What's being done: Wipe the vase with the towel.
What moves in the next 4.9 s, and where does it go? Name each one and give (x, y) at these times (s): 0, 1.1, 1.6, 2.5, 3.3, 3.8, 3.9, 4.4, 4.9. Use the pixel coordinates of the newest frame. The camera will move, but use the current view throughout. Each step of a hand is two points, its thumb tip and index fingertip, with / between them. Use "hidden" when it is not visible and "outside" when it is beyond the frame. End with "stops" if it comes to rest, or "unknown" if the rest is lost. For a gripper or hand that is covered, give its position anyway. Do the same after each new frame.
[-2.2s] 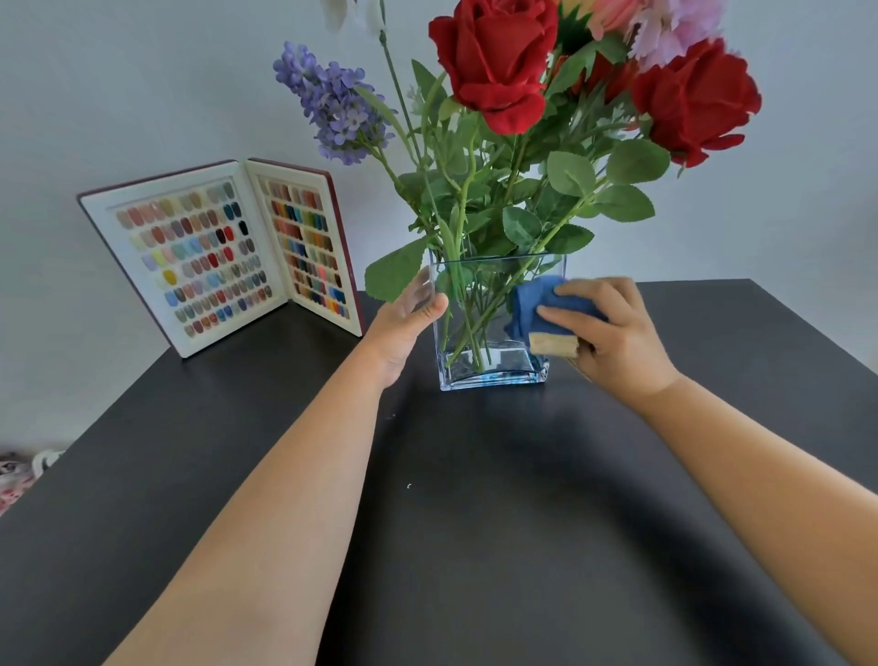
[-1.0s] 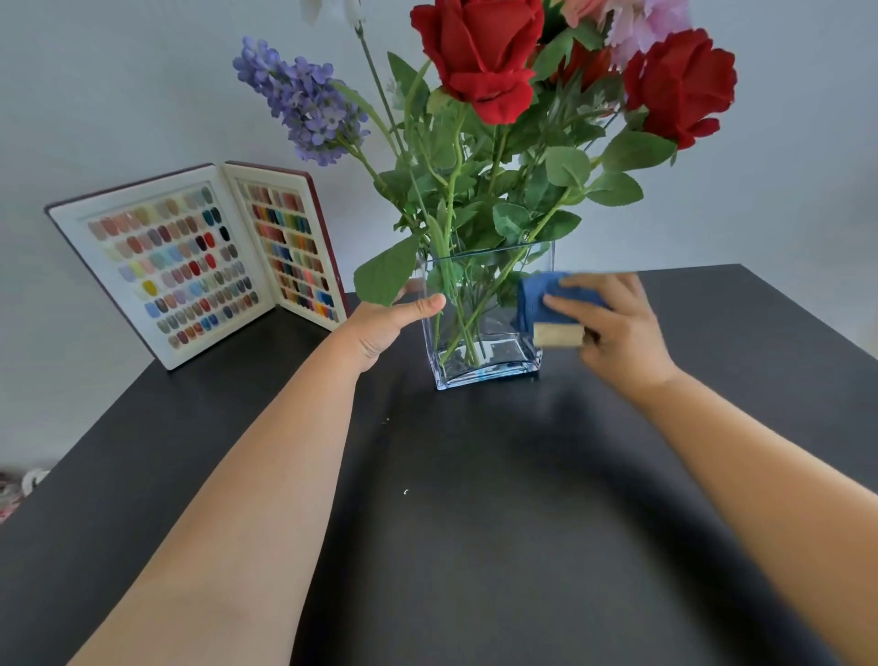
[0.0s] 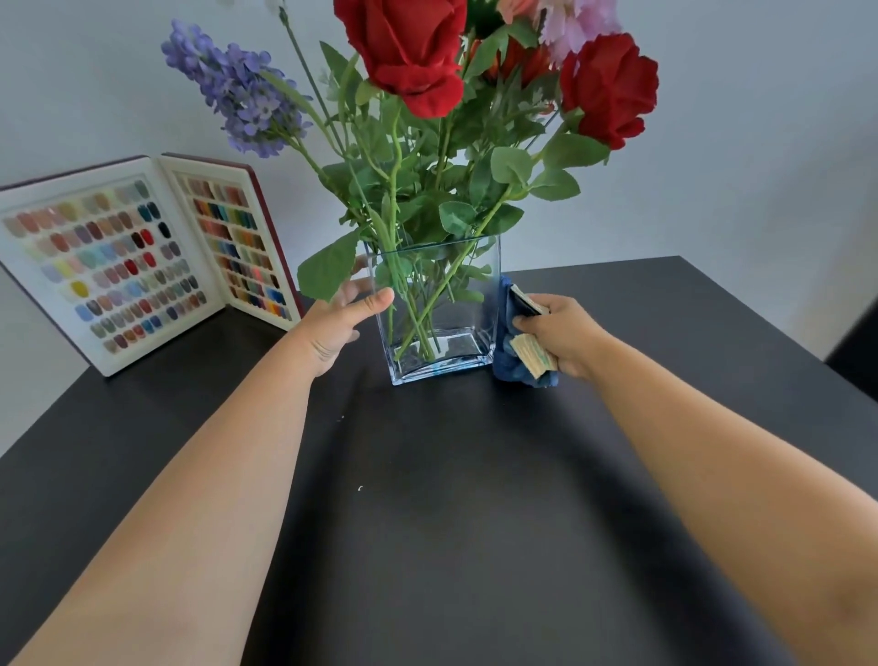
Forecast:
blue towel with beige trim: (520, 343) (509, 315) (479, 331) (506, 379) (446, 366) (489, 356) (455, 359) (442, 291) (427, 360)
left hand: (405, 291)/(400, 277) (408, 290)/(399, 274) (400, 293)/(396, 278) (395, 262)/(391, 248) (390, 232)/(386, 233) (388, 230)/(376, 227) (387, 231)/(375, 228) (388, 230)/(365, 227) (389, 234)/(377, 231)
right hand: (519, 325)/(506, 314) (533, 339)/(512, 290) (510, 373)/(470, 340) (552, 365)/(485, 352) (468, 381)/(428, 354) (516, 371)/(481, 348) (482, 376)/(446, 350) (487, 316)/(451, 284) (445, 376)/(404, 350)

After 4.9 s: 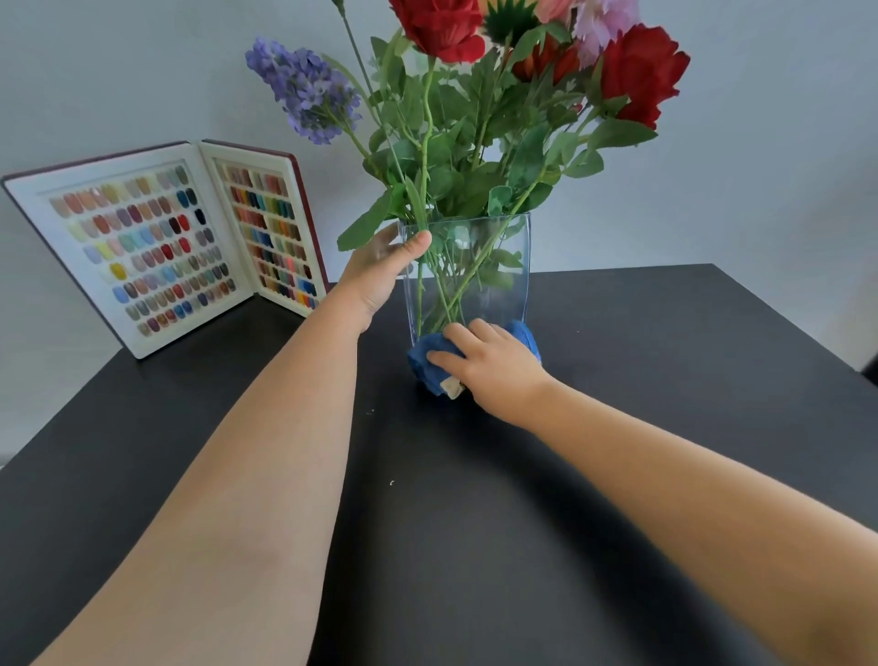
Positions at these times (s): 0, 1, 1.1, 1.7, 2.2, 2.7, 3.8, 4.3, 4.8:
blue towel with beige trim: (460, 357) (532, 270) (526, 288) (541, 299) (556, 359) (551, 313) (493, 326) (493, 261) (480, 354)
left hand: (433, 228)/(415, 224) (428, 231)/(409, 226) (429, 231)/(409, 226) (428, 237)/(407, 228) (429, 242)/(407, 230) (432, 249)/(415, 231) (433, 255)/(417, 238) stops
right hand: (477, 374)/(437, 346) (555, 286)/(538, 254) (557, 312)/(535, 277) (556, 281)/(540, 252) (581, 342)/(536, 337) (556, 284)/(536, 266) (515, 355)/(476, 353) (526, 278)/(509, 219) (496, 363)/(467, 356)

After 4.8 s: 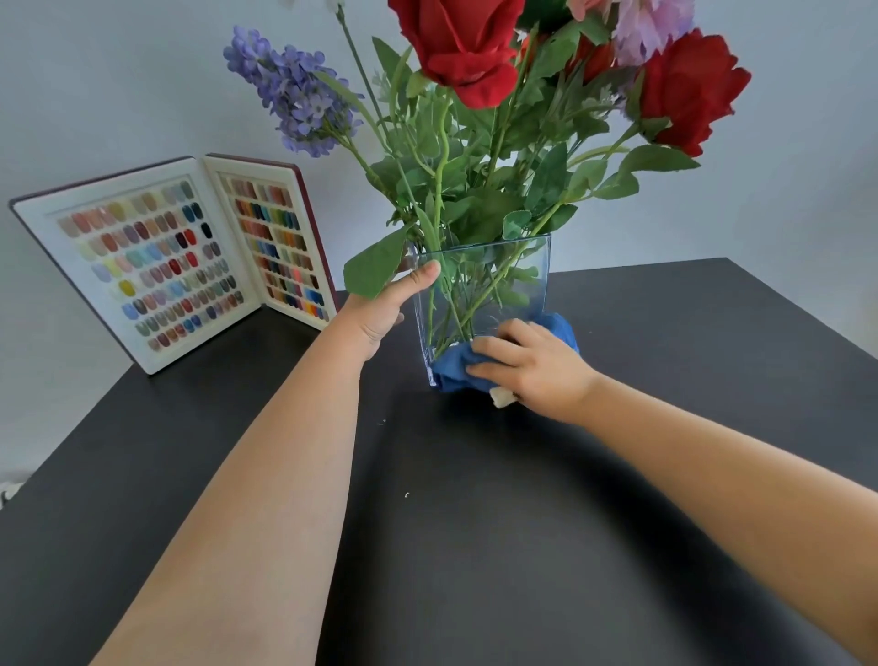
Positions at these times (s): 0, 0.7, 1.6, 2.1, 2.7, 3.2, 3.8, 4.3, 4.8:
blue towel with beige trim: (491, 360) (505, 356) (475, 370) (539, 366) (429, 417) (258, 483) (57, 640) outside outside
left hand: (439, 263)/(422, 243) (438, 264)/(423, 244) (434, 261)/(428, 241) (433, 255)/(420, 233) (381, 382)/(411, 393) (210, 494)/(169, 441) outside (8, 659)/(32, 579) (64, 663)/(78, 585)
right hand: (508, 368)/(478, 362) (509, 377)/(474, 359) (458, 387)/(426, 373) (565, 372)/(530, 348) (469, 348)/(420, 370) (240, 423)/(272, 414) (120, 571)/(127, 548) (85, 628)/(72, 553) (115, 620)/(109, 560)

